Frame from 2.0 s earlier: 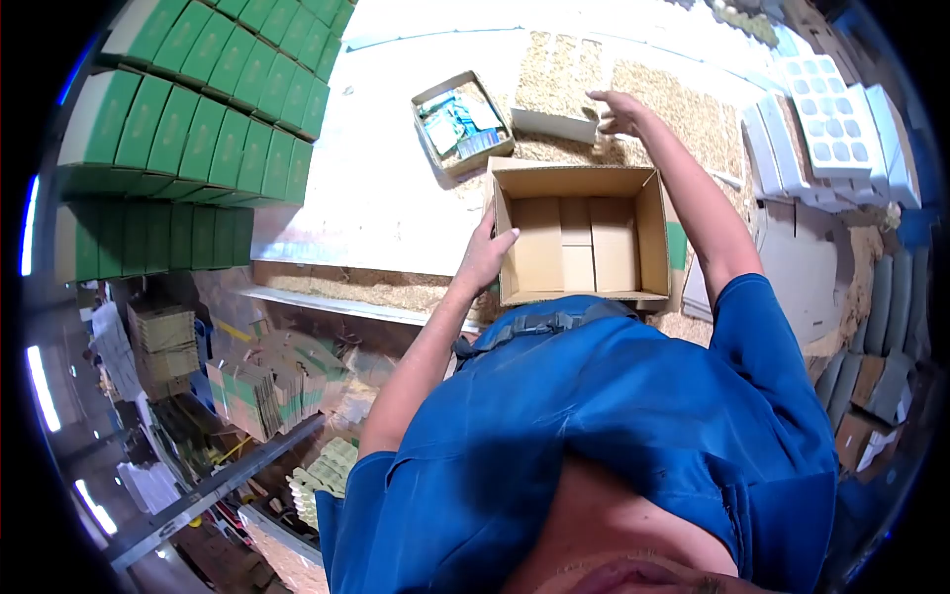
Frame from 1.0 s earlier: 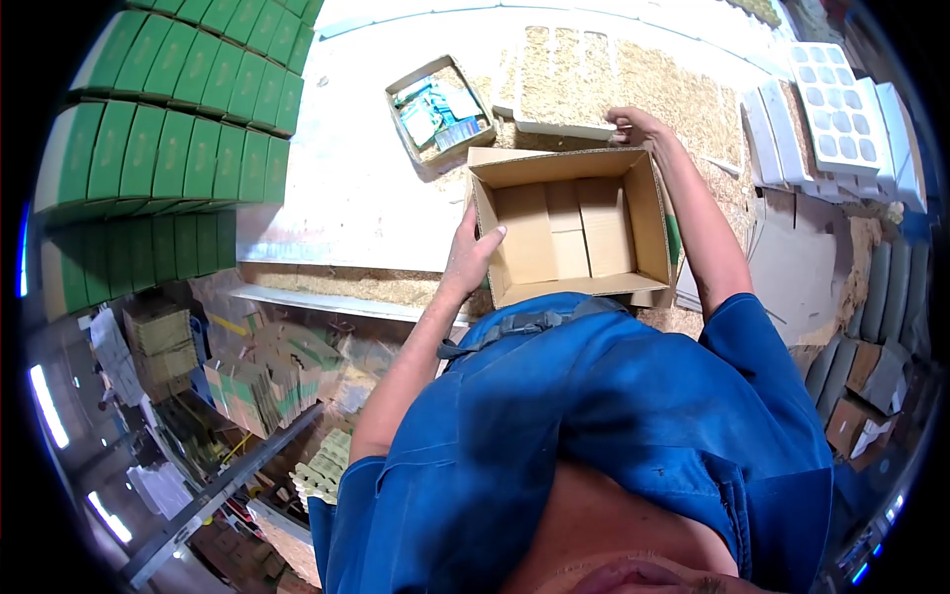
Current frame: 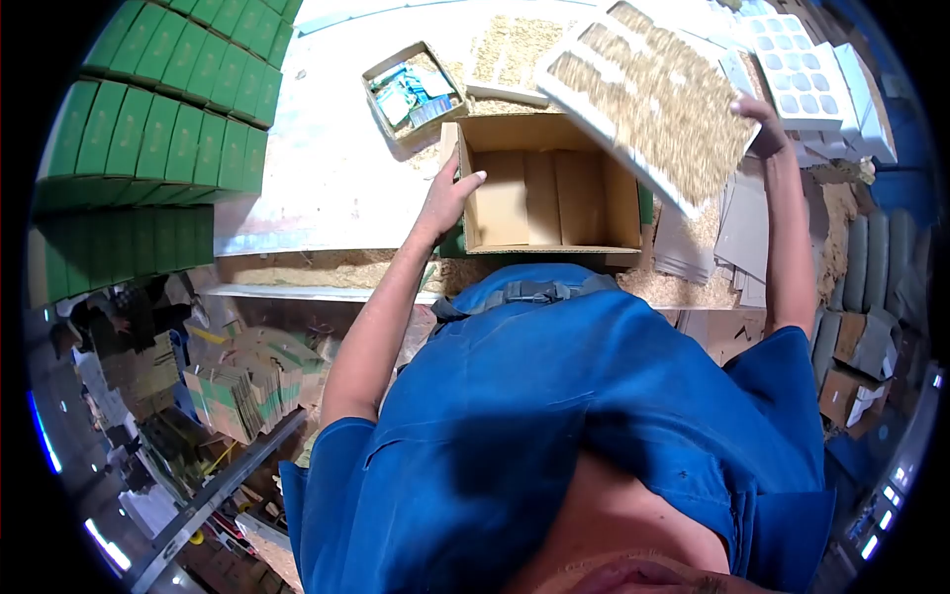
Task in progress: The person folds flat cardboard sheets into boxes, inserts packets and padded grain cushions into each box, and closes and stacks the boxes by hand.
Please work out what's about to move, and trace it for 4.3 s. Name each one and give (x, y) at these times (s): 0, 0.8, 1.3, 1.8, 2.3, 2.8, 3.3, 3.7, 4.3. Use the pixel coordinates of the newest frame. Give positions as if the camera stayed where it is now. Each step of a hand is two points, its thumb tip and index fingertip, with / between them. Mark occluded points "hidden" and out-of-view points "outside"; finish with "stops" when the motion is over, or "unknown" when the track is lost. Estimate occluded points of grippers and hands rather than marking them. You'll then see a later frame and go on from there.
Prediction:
green and brown cardboard box: (549, 190) (547, 210) (554, 191) (552, 190) (540, 190) (554, 194) (558, 191) (549, 195) (549, 195)
white foam tray filled with grain husks: (646, 104) (552, 178) (549, 186) (540, 208) (548, 199) stops
flat cardboard liner sheet: (686, 238) (686, 238) (686, 238) (686, 238) (686, 238) (694, 222) (689, 223) (716, 189) (684, 191)
left hand: (480, 176)/(472, 147) (454, 135)/(457, 120) (475, 146)/(470, 112) (495, 148)/(500, 146) (506, 151)/(498, 157) (530, 156)/(530, 144) (530, 153)/(533, 144) (407, 129)/(414, 120) (382, 85)/(381, 80)
right hand: (731, 105)/(713, 91) (590, 117)/(599, 115) (595, 157)/(584, 146) (582, 159)/(580, 151) (641, 163)/(630, 147) (689, 267)/(688, 247) (695, 262)/(692, 246) (747, 218)/(750, 209) (704, 210)/(709, 209)

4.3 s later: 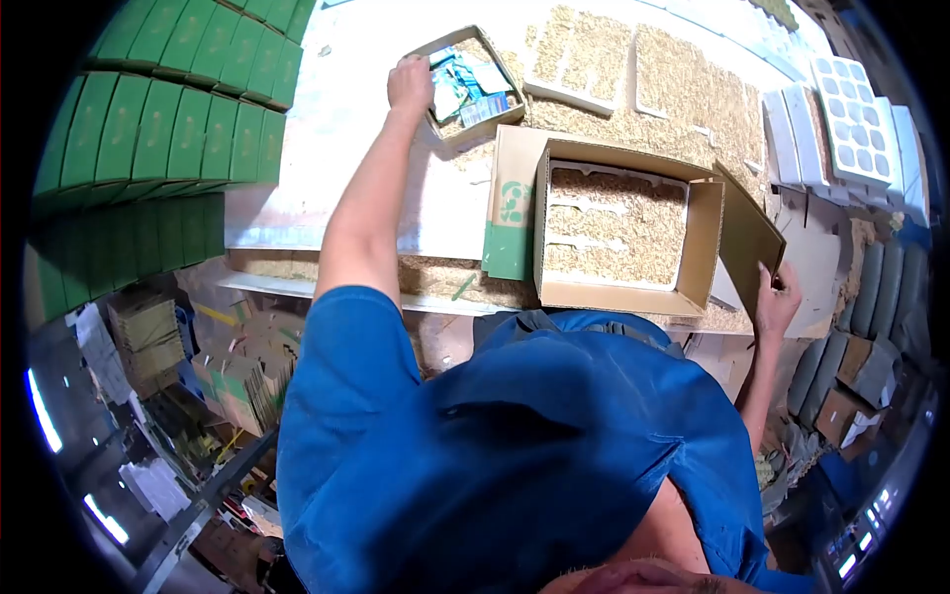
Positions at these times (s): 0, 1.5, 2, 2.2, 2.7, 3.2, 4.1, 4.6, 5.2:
green and brown cardboard box: (625, 227) (625, 227) (625, 227) (625, 227) (625, 227) (625, 227) (615, 231) (567, 216) (367, 203)
flat cardboard liner sheet: (748, 241) (747, 200) (751, 190) (777, 191) (637, 231) (649, 254) (617, 232) (567, 221) (367, 207)
small blue and white packet: hidden (436, 67) (432, 75) (425, 87) (517, 136) (616, 286) hidden hidden (364, 226)
left hand: (427, 72)/(426, 65) (432, 77)/(420, 79) (425, 86)/(421, 91) (424, 95)/(420, 102) (500, 149)/(500, 139) (588, 288)/(621, 264) (570, 257)/(546, 187) (501, 244)/(485, 197) (336, 236)/(324, 203)
right hand: (765, 264)/(769, 264) (743, 238)/(745, 231) (750, 237)/(755, 236) (800, 240)/(805, 242) (699, 228)/(719, 208) (706, 249)/(725, 225) (648, 249)/(669, 217) (632, 239)/(641, 213) (428, 213)/(434, 203)

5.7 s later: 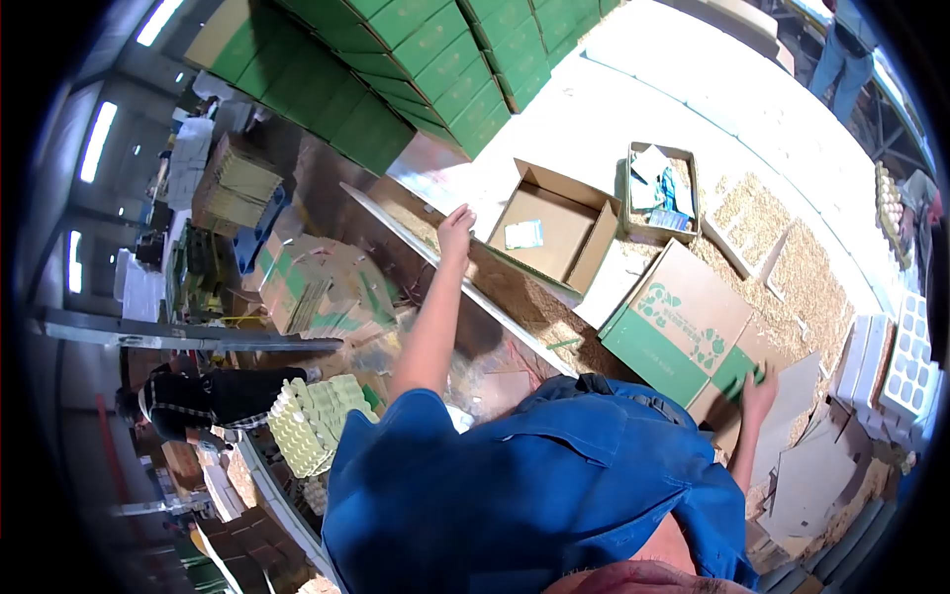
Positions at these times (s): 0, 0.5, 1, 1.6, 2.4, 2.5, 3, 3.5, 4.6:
green and brown cardboard box: (687, 333) (705, 343) (705, 335) (724, 352) (715, 365) (722, 364) (742, 363) (727, 342) (709, 342)
left hand: (473, 217)/(468, 204) (640, 340)/(642, 306) (636, 318)/(638, 285) (672, 323)/(681, 307) (668, 360)/(676, 353) (674, 371)/(678, 362) (711, 336)/(743, 284) (681, 404)/(713, 346) (703, 334)/(715, 287)
right hand: (748, 374)/(765, 359) (729, 404)/(754, 389) (758, 406)/(781, 399) (825, 402)/(828, 387) (828, 405)/(834, 387) (827, 407)/(835, 387) (812, 412)/(829, 368) (774, 350)/(793, 337) (715, 426)/(766, 395)

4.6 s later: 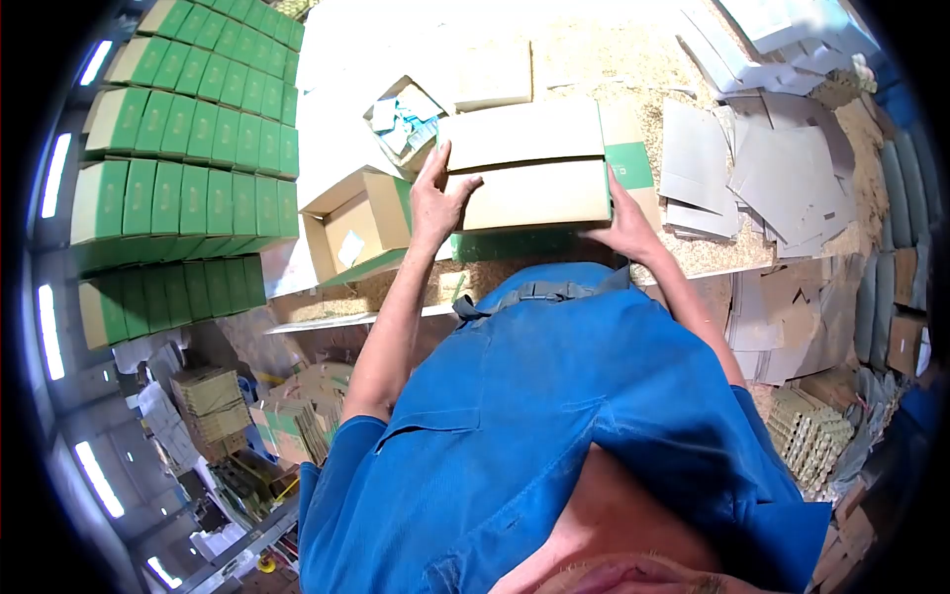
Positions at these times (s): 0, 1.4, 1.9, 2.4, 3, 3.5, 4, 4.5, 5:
green and brown cardboard box: (525, 175) (527, 201) (527, 192) (529, 193) (535, 184) (511, 204) (538, 206) (532, 185) (525, 187)
white foam tray filled with grain husks: (493, 71) (493, 71) (493, 72) (476, 59) (531, 24) (549, 160) (502, 183) (505, 186) (553, 173)
left hand: (477, 179)/(450, 143) (459, 211)/(453, 193) (457, 208)/(445, 188) (459, 209)/(442, 189) (458, 189)/(448, 170) (443, 174)/(455, 169) (419, 176)/(441, 169) (445, 171)/(425, 150) (542, 210)/(557, 155)
right hand: (591, 226)/(608, 156) (520, 67)/(530, 77) (520, 87)/(524, 92) (503, 61)/(511, 70) (615, 3)/(605, 9) (604, 83)/(588, 80) (550, 116)/(530, 118) (541, 127)/(508, 121) (690, 232)/(706, 192)

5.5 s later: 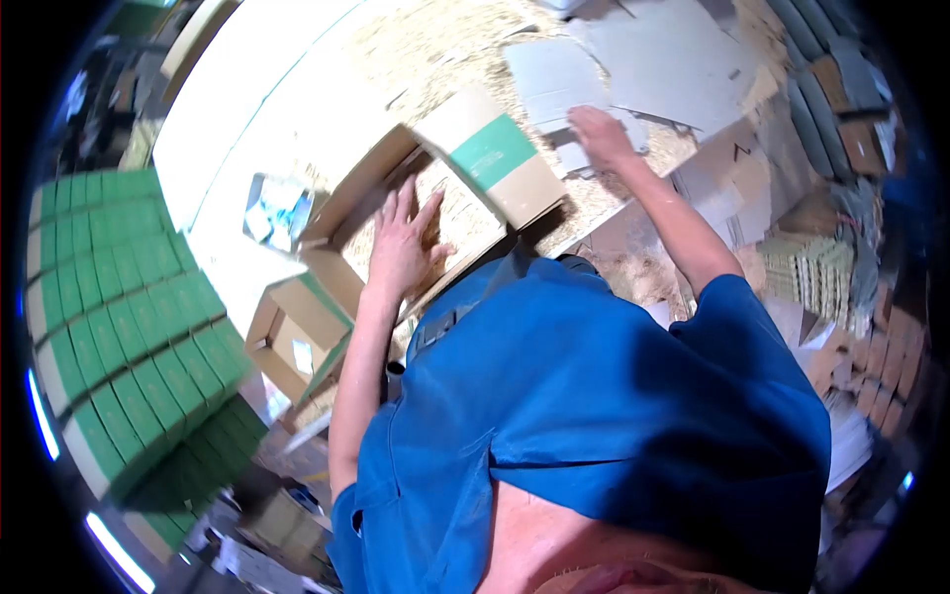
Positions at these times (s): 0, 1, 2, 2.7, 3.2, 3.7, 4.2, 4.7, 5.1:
flat cardboard liner sheet: (555, 85) (399, 243) (424, 237) stops
small blue and white packet: hidden hidden hidden (363, 228) (387, 207) (412, 243) stops
bunch of blue and white packets: hidden (251, 230) (244, 221) (321, 256) (333, 253) (343, 253) (351, 245) (354, 244) (348, 252)
left hand: (452, 249)/(441, 192) (260, 238)/(248, 233) (249, 223)/(249, 230) (325, 254)/(329, 245) (327, 252)/(331, 247) (334, 255)/(339, 245) (341, 256)/(345, 245) (334, 254)/(337, 241) (331, 256)/(336, 242)
right hand: (578, 128)/(572, 110) (428, 233)/(398, 202) (413, 258)/(400, 236) (323, 231)/(333, 222) (349, 212)/(365, 207) (346, 238)/(349, 227) (348, 230)/(346, 209) (348, 210)/(349, 203) (347, 239)/(346, 233)

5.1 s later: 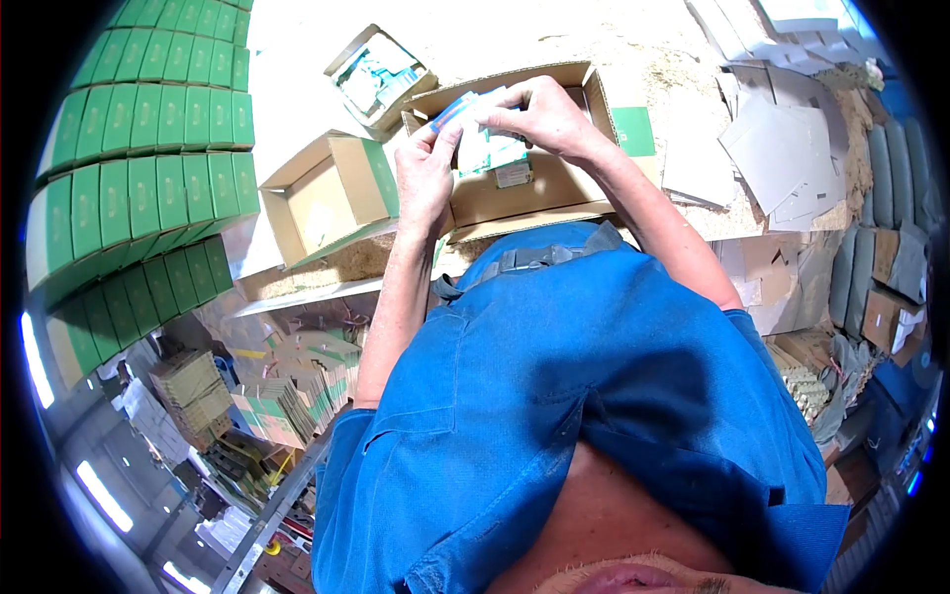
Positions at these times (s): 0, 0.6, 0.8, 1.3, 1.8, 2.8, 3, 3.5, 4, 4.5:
green and brown cardboard box: (327, 199) (327, 199) (327, 199) (327, 199) (327, 199) (327, 199) (327, 199) (327, 199) (327, 199) (301, 220)
green and brown cardboard box: (517, 154) (517, 154) (517, 154) (517, 154) (517, 154) (517, 154) (517, 153) (518, 151) (508, 146) (361, 135)
flat cardboard liner sheet: (525, 172) (525, 172) (525, 172) (525, 172) (525, 172) (525, 172) (525, 172) (518, 156) (525, 150) (357, 139)
bunch of blue and white packets: (481, 131) (477, 119) (458, 117) (349, 68) (368, 70) (376, 72) (376, 72) (376, 72) (376, 72) hidden
left hand: (457, 125)/(465, 116) (447, 121)/(449, 121) (439, 119)/(438, 109) (339, 71)/(344, 71) (342, 85)/(338, 71) (362, 82)/(363, 64) (414, 135)/(418, 119) (473, 174)/(437, 132) (431, 186)/(417, 154) (290, 224)/(297, 235)
right hand: (488, 118)/(483, 114) (479, 111)/(494, 109) (458, 100)/(471, 102) (355, 58)/(369, 55) (395, 62)/(380, 37) (482, 17)/(486, 0) (622, 91)/(616, 72) (554, 159)/(587, 110) (574, 147)/(567, 144) (408, 129)/(409, 130)

